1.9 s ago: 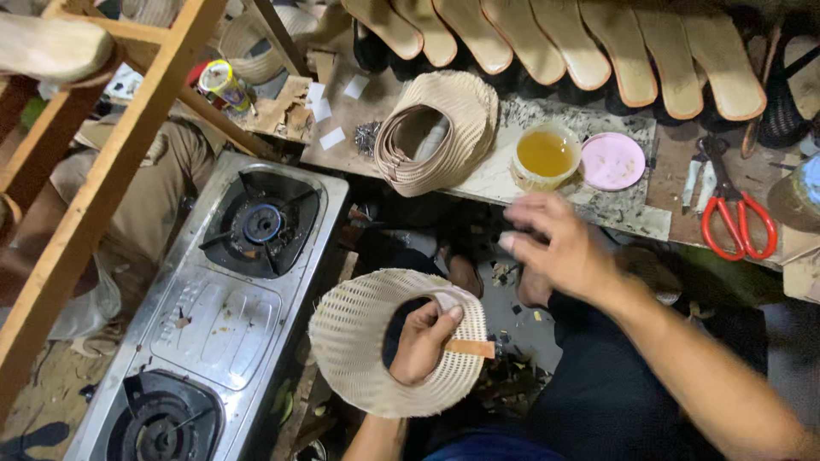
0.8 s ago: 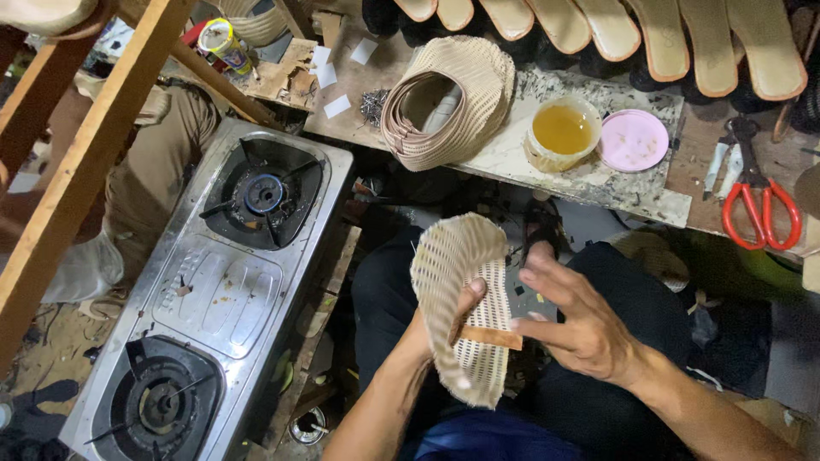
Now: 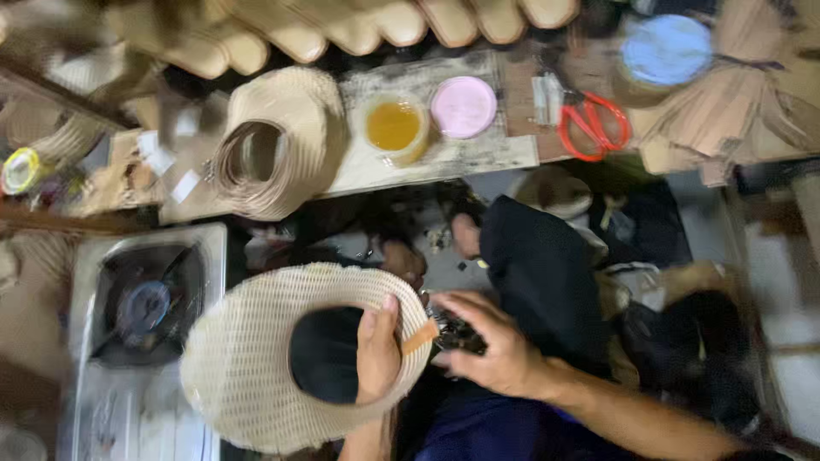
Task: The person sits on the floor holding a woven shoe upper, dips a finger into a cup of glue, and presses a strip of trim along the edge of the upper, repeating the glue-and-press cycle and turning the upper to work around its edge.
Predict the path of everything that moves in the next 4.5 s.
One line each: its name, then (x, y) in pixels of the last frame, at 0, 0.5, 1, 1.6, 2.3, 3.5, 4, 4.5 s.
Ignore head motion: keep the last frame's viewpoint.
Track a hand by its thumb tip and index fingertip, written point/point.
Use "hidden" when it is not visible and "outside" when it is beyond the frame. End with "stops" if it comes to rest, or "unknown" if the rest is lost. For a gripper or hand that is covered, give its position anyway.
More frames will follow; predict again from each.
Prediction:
beige woven shoe upper: (256, 359) (452, 248) (684, 364) (625, 254) hidden hidden hidden hidden
left hand: (388, 301)/(404, 289) (480, 320)/(484, 300) (546, 360)/(539, 311) (547, 347)/(539, 300) (512, 325)/(517, 313) (276, 234)/(247, 218) unknown
right hand: (442, 360)/(443, 298) (571, 319)/(613, 263) (710, 395)/(756, 363) (627, 266)/(675, 258) (512, 177)/(547, 164) (540, 301)/(548, 280) unknown

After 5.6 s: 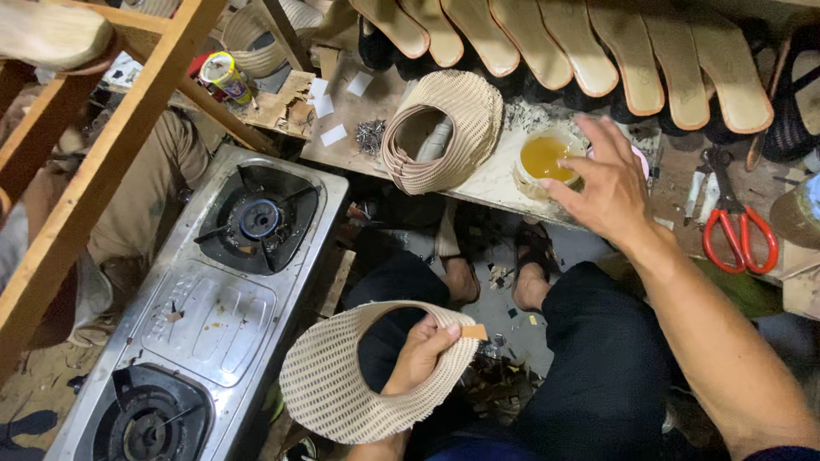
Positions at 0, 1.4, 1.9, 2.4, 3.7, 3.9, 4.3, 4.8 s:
beige woven shoe upper: (336, 378) (391, 386) (449, 363) (414, 388) (461, 348) (416, 361) (440, 350) (463, 356)
left hand: (457, 325)/(468, 323) (484, 304)/(495, 299) (456, 306)/(459, 293) (440, 298)/(453, 293) (434, 287)/(436, 263) (430, 289)/(438, 272) (437, 277)/(450, 266) (465, 285)/(483, 278)
right hand: (549, 188)/(564, 172) (557, 317)/(529, 312) (558, 245)/(552, 224) (543, 204)/(554, 199) (531, 231)/(536, 204) (527, 185)/(544, 145) (526, 267)/(528, 254) (522, 320)/(499, 304)

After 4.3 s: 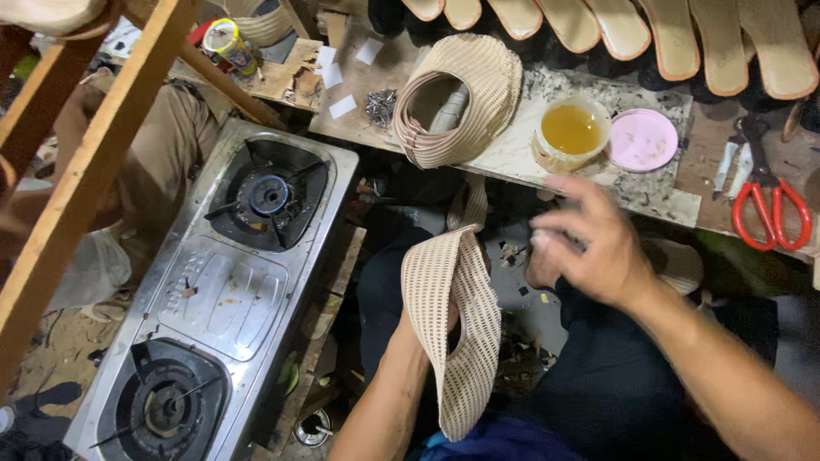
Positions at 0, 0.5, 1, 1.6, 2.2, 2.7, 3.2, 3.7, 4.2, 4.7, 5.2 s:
beige woven shoe upper: (455, 327) (478, 332) (476, 338) (459, 350) (475, 352) (483, 351) (453, 350) (462, 343) (467, 352) (467, 342) (476, 335)
left hand: (452, 253)/(465, 242) (481, 261)/(499, 254) (458, 253)/(474, 243) (454, 262)/(464, 248) (475, 277)/(482, 265) (462, 261)/(477, 254) (463, 288)/(475, 290) (473, 281)/(487, 278) (483, 282)/(500, 282) (465, 266)/(479, 262) (474, 288)/(490, 290)
right hand: (546, 242)/(547, 228) (539, 297)/(517, 280) (513, 304)/(511, 267) (553, 177)/(567, 171) (529, 293)/(503, 281) (511, 302)/(506, 263) (552, 167)/(571, 124) (521, 319)/(508, 284) (537, 320)/(515, 306) (536, 314)/(512, 303) (534, 232)/(538, 196)

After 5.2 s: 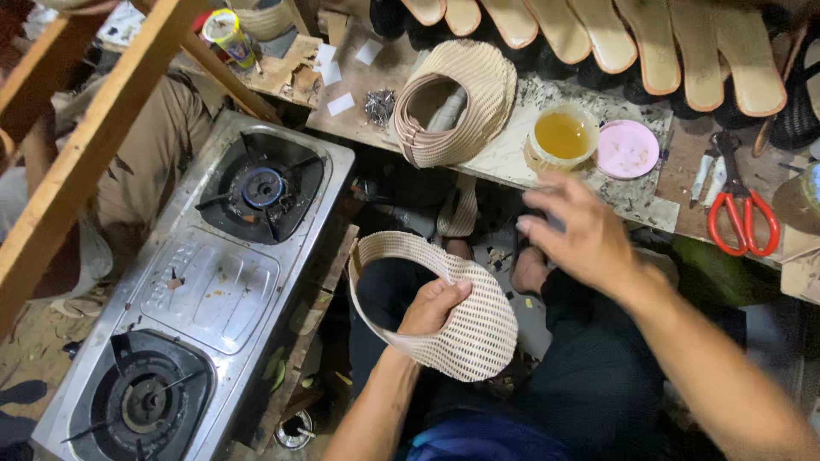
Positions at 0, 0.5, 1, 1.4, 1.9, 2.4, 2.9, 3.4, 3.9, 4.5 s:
beige woven shoe upper: (468, 330) (462, 331) (488, 346) (488, 359) (490, 359) (481, 350) (468, 346) (466, 343) (487, 354) (489, 347)
left hand: (467, 285)/(482, 287) (455, 288)/(474, 292) (490, 298)/(508, 300) (497, 307)/(509, 301) (493, 307)/(511, 308) (483, 299)/(497, 300) (460, 291)/(473, 285) (455, 294)/(471, 279) (483, 304)/(503, 294) (477, 291)/(497, 276)
right hand: (526, 230)/(531, 196) (545, 220)/(553, 212) (538, 301)/(518, 279) (527, 324)/(527, 273) (548, 314)/(521, 291) (539, 305)/(530, 274) (531, 204)/(541, 180) (546, 220)/(556, 214) (538, 295)/(516, 279) (539, 297)/(522, 272)

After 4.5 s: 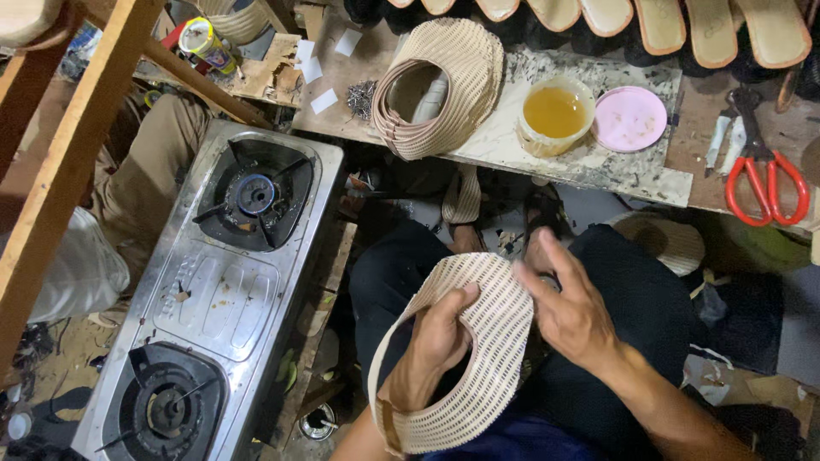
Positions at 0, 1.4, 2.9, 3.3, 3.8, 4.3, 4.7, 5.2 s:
beige woven shoe upper: (487, 343) (473, 317) (490, 319) (488, 308) (473, 306) (487, 313) (482, 313) (468, 295)
left hand: (471, 286)/(492, 269) (445, 277)/(462, 264) (470, 285)/(486, 275) (473, 283)/(484, 284) (457, 282)/(462, 267) (482, 288)/(491, 277) (473, 286)/(483, 283) (472, 280)/(482, 277)
right hand: (538, 288)/(517, 264) (531, 210)/(540, 210) (533, 286)/(514, 256) (509, 275)/(515, 219) (550, 145)/(567, 123) (526, 289)/(506, 269) (533, 289)/(510, 271) (507, 297)/(497, 260)

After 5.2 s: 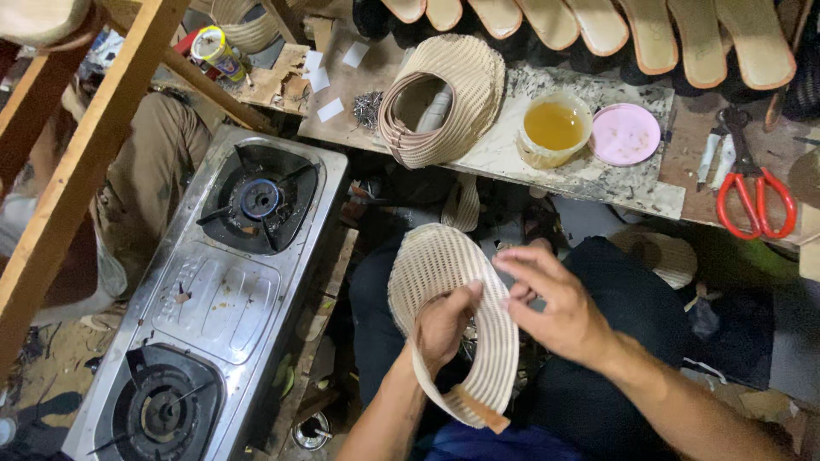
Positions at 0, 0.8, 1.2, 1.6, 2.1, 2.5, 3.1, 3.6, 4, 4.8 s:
beige woven shoe upper: (468, 301) (459, 298) (475, 304) (463, 291) (464, 286) (457, 278) (464, 298) (467, 276) (452, 269) (395, 342)
left hand: (472, 286)/(482, 283) (469, 288)/(482, 290) (493, 300)/(505, 302) (483, 291)/(496, 291) (477, 275)/(494, 280) (481, 298)/(492, 297) (470, 285)/(478, 284) (490, 287)/(509, 289) (479, 273)/(493, 270) (465, 295)/(473, 295)
right hand: (507, 303)/(497, 265) (533, 267)/(529, 252) (533, 306)/(511, 287) (536, 313)/(508, 301) (525, 313)/(520, 275) (534, 209)/(541, 172) (542, 240)/(544, 225) (532, 314)/(514, 290) (538, 331)/(511, 325) (542, 169)/(554, 133)

